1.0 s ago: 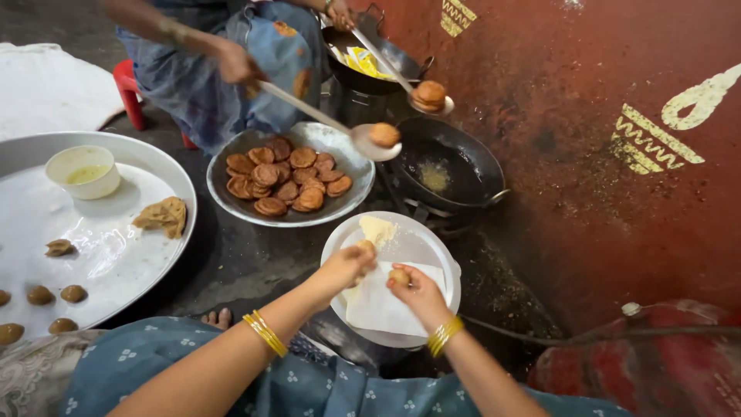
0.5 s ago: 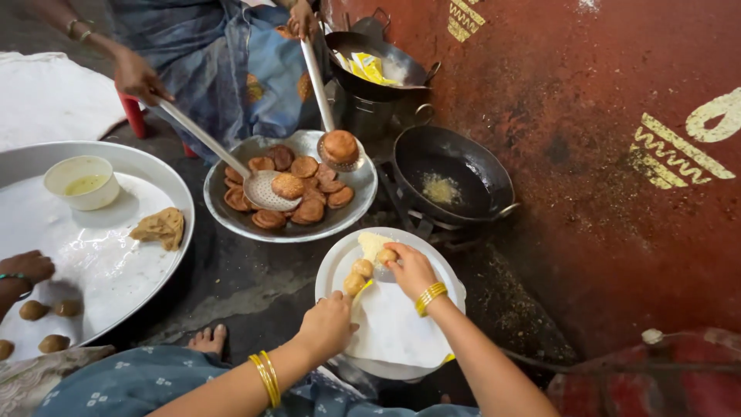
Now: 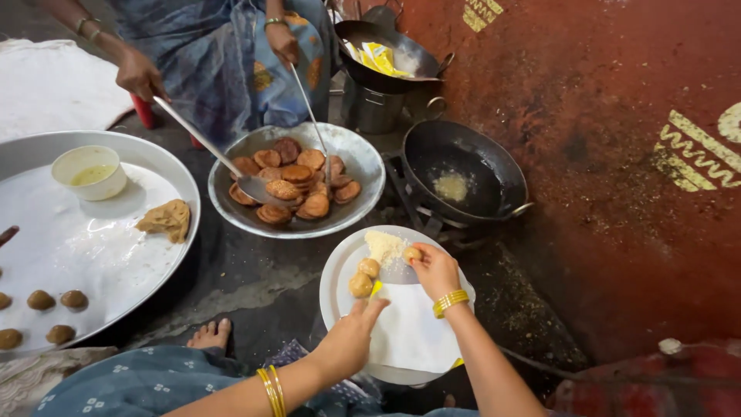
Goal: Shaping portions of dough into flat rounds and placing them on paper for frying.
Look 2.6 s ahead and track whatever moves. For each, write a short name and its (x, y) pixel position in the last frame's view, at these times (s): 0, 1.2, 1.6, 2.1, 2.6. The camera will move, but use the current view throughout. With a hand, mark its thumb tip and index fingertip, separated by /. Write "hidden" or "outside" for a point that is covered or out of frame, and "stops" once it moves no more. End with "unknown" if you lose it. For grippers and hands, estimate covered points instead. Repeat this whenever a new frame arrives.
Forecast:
dough ball: (412, 255) (398, 258) (390, 261) (420, 279) (420, 331)
left hand: (361, 338)/(381, 302) (375, 346)/(381, 307) (374, 344)/(380, 307) (381, 341)/(384, 302) (380, 334)/(385, 296)
right hand: (411, 259)/(414, 245) (408, 261)/(402, 248) (400, 269)/(388, 256) (433, 283)/(423, 274) (421, 362)/(419, 325)

